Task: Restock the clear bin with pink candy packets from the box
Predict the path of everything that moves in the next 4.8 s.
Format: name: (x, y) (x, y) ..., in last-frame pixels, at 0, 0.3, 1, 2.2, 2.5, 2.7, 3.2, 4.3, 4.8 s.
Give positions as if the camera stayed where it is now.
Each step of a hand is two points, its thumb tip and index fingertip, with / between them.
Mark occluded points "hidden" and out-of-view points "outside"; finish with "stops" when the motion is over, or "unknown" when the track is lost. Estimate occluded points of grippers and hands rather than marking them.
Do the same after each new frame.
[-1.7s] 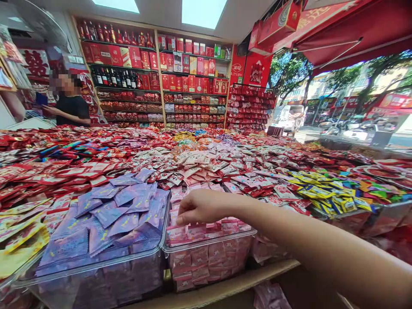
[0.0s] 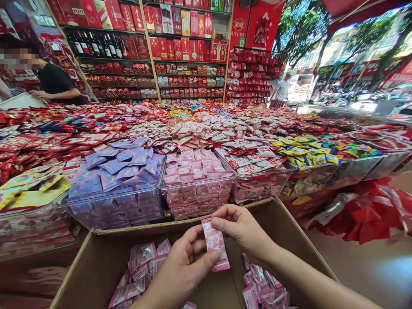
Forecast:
pink candy packet: (216, 245) (215, 270) (201, 162) (203, 178) (201, 176) (200, 172) (200, 176) hidden hidden
left hand: (222, 254)/(218, 230) (215, 282)/(215, 237) (186, 178)/(188, 185) (199, 177)/(198, 184) (199, 177)/(199, 174) (197, 179)/(201, 174) (198, 174)/(199, 181) (199, 176)/(189, 186) (195, 177)/(199, 181)
right hand: (214, 225)/(216, 223) (212, 258)/(213, 258) (203, 155)/(201, 156) (213, 178)/(208, 176) (212, 175)/(204, 173) (209, 172)/(201, 172) (209, 176)/(207, 180) (218, 169)/(211, 167) unknown

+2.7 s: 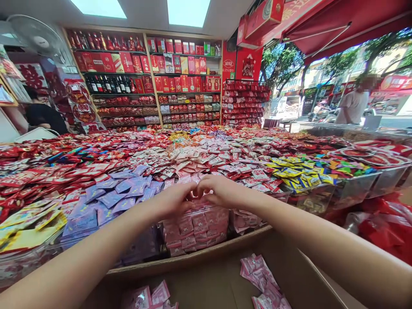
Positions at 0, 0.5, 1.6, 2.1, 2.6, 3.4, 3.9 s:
pink candy packet: hidden hidden hidden hidden (235, 296) (215, 268) (236, 202)
left hand: (194, 207)/(197, 201) (194, 201)/(196, 208) (196, 204)/(186, 215) (192, 206)/(196, 209) (192, 206)/(193, 212) (212, 282)/(222, 253) (196, 234)/(206, 216)
right hand: (205, 199)/(198, 199) (206, 203)/(204, 207) (213, 196)/(207, 195) unknown

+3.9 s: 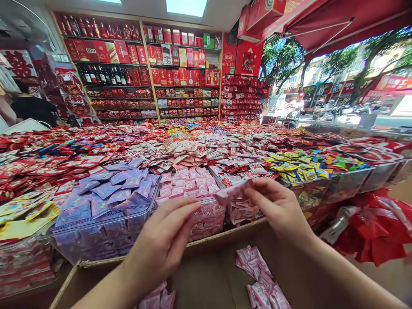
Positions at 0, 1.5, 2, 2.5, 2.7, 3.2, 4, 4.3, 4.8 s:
pink candy packet: (232, 191) (207, 192) (210, 193) hidden hidden hidden hidden hidden hidden
pink candy packet: hidden hidden hidden hidden hidden (243, 272) (210, 232) (233, 196) (216, 182)
left hand: (192, 223)/(203, 205) (200, 191)/(204, 196) (201, 190)/(199, 198) (198, 193)/(196, 199) (197, 191)/(196, 199) (187, 186)/(192, 179) (210, 242)/(211, 233) (202, 225)/(208, 216) (206, 190)/(210, 193)
right hand: (241, 192)/(239, 191) (215, 187)/(209, 190) (220, 188)/(214, 186) unknown

